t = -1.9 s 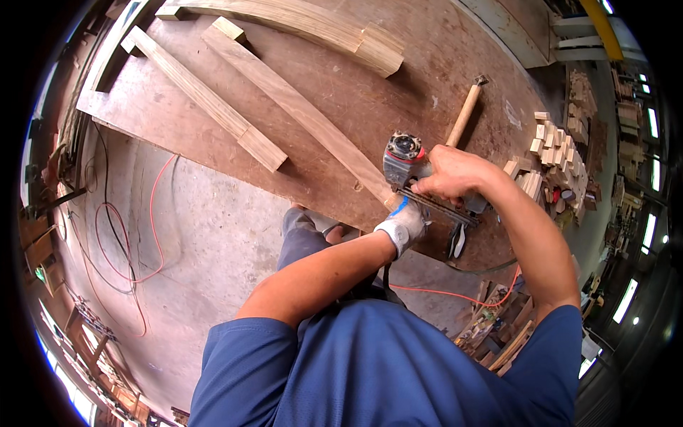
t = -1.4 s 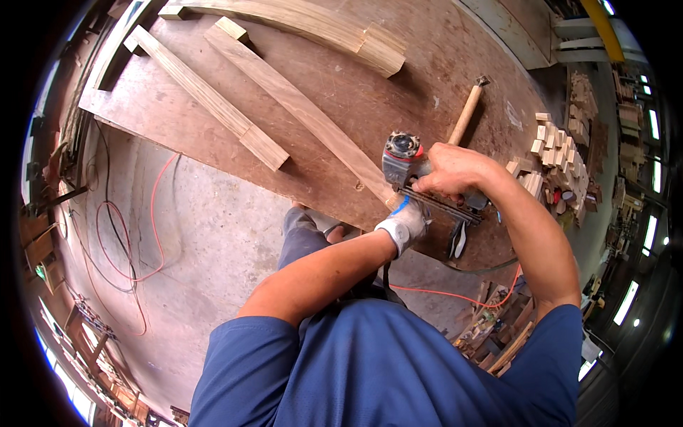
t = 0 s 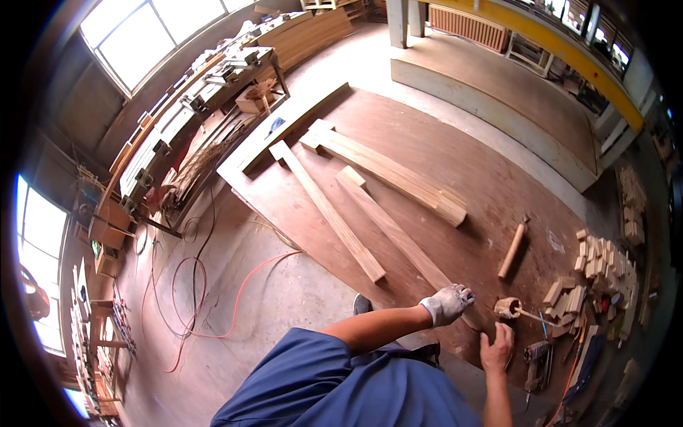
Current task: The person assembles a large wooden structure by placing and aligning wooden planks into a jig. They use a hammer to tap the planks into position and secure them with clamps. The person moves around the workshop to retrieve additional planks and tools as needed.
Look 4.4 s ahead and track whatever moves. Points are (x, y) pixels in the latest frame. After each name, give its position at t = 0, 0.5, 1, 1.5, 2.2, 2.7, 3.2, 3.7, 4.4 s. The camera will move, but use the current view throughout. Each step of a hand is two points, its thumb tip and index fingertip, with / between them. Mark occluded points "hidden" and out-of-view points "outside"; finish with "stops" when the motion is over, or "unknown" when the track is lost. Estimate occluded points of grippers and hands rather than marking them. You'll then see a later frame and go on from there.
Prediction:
wooden plank with end blocks: (406, 243) (391, 226) (370, 217) (369, 223) (357, 212) (370, 219) (369, 218) (355, 211) (363, 215)
wooden plank with end blocks: (328, 211) (328, 211) (322, 208) (318, 222) (329, 222) (336, 230) (336, 232) (334, 227) (339, 231)
left hand: (460, 309)/(467, 299) (347, 228)/(323, 220) (348, 230)/(323, 228) (352, 246)/(320, 245) (375, 247)/(336, 247) stops
right hand: (484, 336)/(497, 322) (445, 295)/(451, 281) (424, 277)/(430, 256) (422, 275)/(428, 259) (405, 263)/(412, 247) (439, 258)/(449, 252) (431, 288)/(440, 264) (423, 287)/(427, 271) (430, 285)/(428, 264)

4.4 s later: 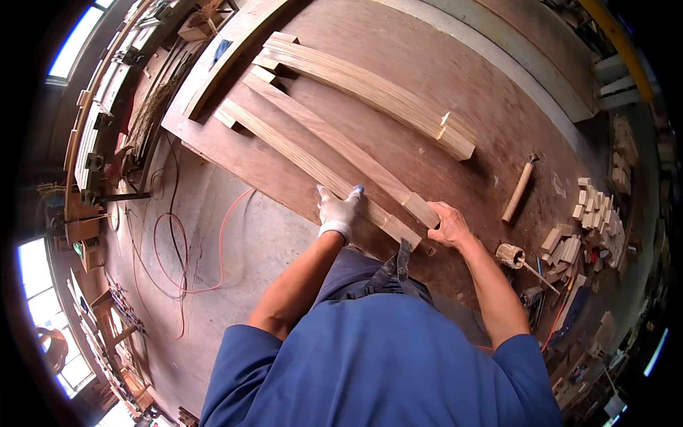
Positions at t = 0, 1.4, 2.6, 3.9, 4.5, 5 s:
wooden plank with end blocks: (347, 148) (346, 167) (347, 184) (325, 192) (283, 310) (308, 356)
wooden plank with end blocks: (318, 171) (339, 179) (341, 195) (317, 205) (269, 315) (309, 362)
pair of wooden planks with end blocks: (371, 90) (371, 90) (366, 92) (384, 106) (373, 97) (282, 194)
left hand: (360, 190)/(316, 186) (364, 199)/(378, 170) (361, 216)/(380, 175) (329, 202)/(336, 179) (310, 350)/(279, 351) (340, 347)/(347, 357)
right hand: (431, 230)/(427, 204) (432, 245)/(449, 214) (456, 173)/(474, 140) (413, 142)/(415, 102) (384, 127)/(389, 93) (307, 232)/(299, 212)

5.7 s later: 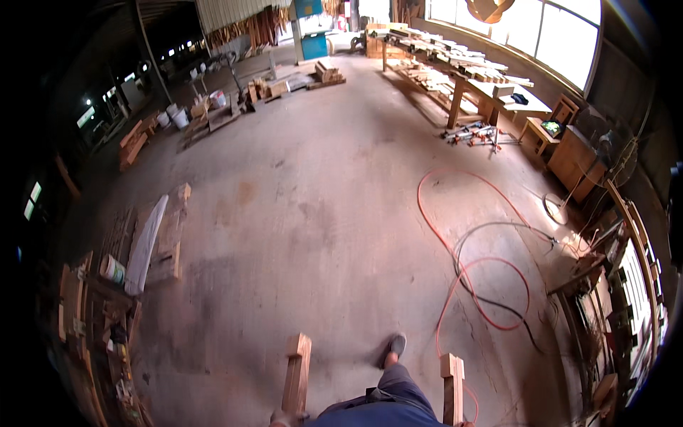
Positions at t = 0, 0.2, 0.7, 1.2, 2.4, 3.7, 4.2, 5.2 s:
wooden plank with end blocks: (299, 382) (313, 341) (325, 221) (328, 137) (356, 70) (387, 36) (397, 32) (410, 27)
wooden plank with end blocks: (290, 381) (302, 352) (318, 245) (319, 156) (349, 81) (382, 41) (393, 34) (408, 33)
pair of wooden planks with end blocks: (452, 393) (457, 337) (440, 224) (424, 174) (409, 96) (407, 47) stops
left hand: (305, 411)/(283, 407) (324, 355)/(302, 358) (333, 247)/(316, 260) (331, 166)/(315, 172) (355, 85)/(351, 90) (380, 43)/(379, 42) (389, 36)/(389, 34) (404, 33)/(409, 31)
right hand: outside (453, 363)/(461, 366) (440, 242)/(455, 249) (424, 185)/(431, 191) (407, 98)/(411, 101) (403, 45)/(409, 47) (409, 42)/(415, 45) (412, 45)/(417, 44)

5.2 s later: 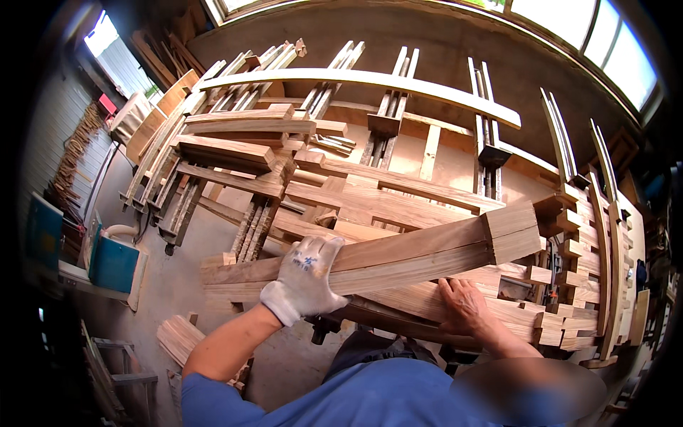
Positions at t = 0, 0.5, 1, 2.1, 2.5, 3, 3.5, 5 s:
wooden plank with end blocks: (368, 256) (451, 226) (452, 234) (410, 212) (415, 212) (416, 212) (416, 212) (411, 218)
wooden plank with end blocks: (371, 276) (419, 250) (424, 254) (410, 244) (408, 249) (413, 254) (503, 137) (444, 183)
pair of wooden planks with end blocks: (416, 310) (429, 305) (438, 306) (425, 299) stops
left hand: (345, 293)/(341, 240) (418, 258)/(425, 215) (413, 258)/(425, 218) (435, 263)/(443, 219) (432, 270)/(444, 229) (423, 266)/(431, 241) (514, 152)/(496, 125) (411, 233)/(399, 215)
right hand: (444, 322)/(445, 283) (436, 321)/(442, 281) (443, 312)/(458, 284) (473, 271)/(475, 253) (468, 274)/(475, 252) (470, 277)/(475, 257) (548, 146)/(569, 125) (451, 189)/(452, 176)

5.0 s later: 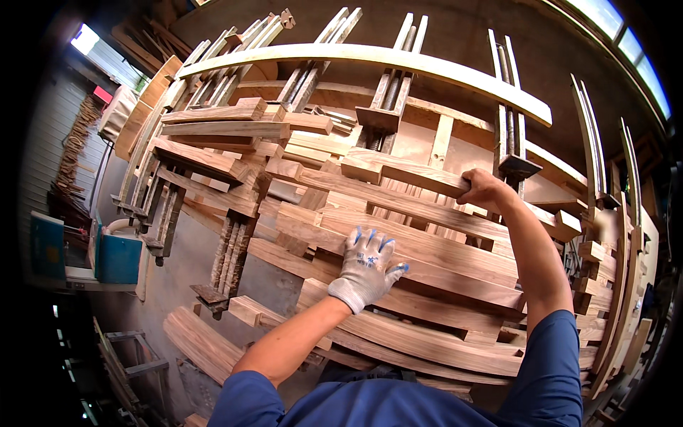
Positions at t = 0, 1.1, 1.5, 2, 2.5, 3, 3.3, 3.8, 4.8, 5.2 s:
wooden plank with end blocks: (400, 267) (400, 263) (420, 268) (445, 276) (446, 231) (464, 181) (455, 177) (457, 181) (416, 149) (432, 159)
wooden plank with end blocks: (454, 186) (441, 197) (430, 198) stops
left hand: (403, 267)/(391, 242) (402, 268)/(390, 244) (395, 265)/(386, 242) (385, 270)/(388, 239) (425, 235)/(439, 205) (340, 145)/(336, 132) (340, 128)/(339, 123) (312, 125)/(311, 124) (373, 178)/(371, 166) (404, 173)/(405, 147)
right hand: (461, 204)/(464, 184) (436, 192)/(464, 204) (430, 191)/(449, 194) (442, 286)/(455, 271) (500, 267)/(512, 251) (525, 229)/(531, 219) (518, 236)/(526, 229) (517, 239)/(524, 228) (448, 173)/(456, 154) (432, 178)/(443, 154)

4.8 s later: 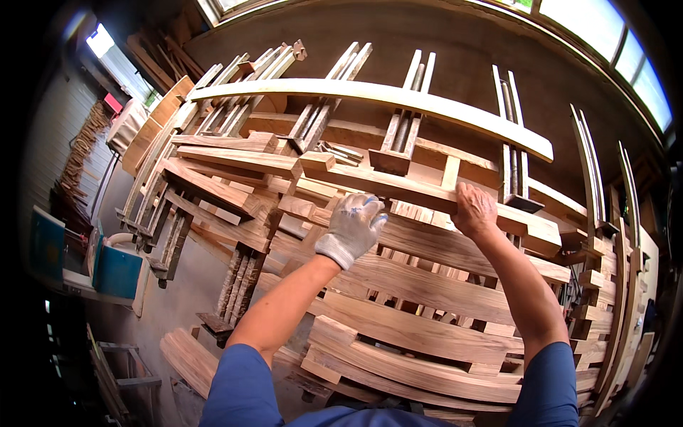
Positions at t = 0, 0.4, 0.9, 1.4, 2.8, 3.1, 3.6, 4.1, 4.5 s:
wooden plank with end blocks: (427, 194) (444, 203) (449, 209) (452, 211) (428, 205) (436, 209) (460, 249) stops
left hand: (385, 220)/(383, 209) (413, 214)/(414, 190) (424, 217)/(425, 191) (427, 219)/(426, 196) (441, 217)/(432, 192) (447, 217)/(435, 187) (466, 294)/(460, 254) (451, 348)/(445, 318) (456, 348)/(446, 320)
right hand: (454, 215)/(462, 196) (438, 219)/(449, 196) (437, 221)/(448, 200) (436, 217)/(446, 208) (449, 225)/(455, 204) (487, 371)/(498, 361) outside/(426, 425) (432, 416)/(434, 413) (428, 417)/(442, 417)

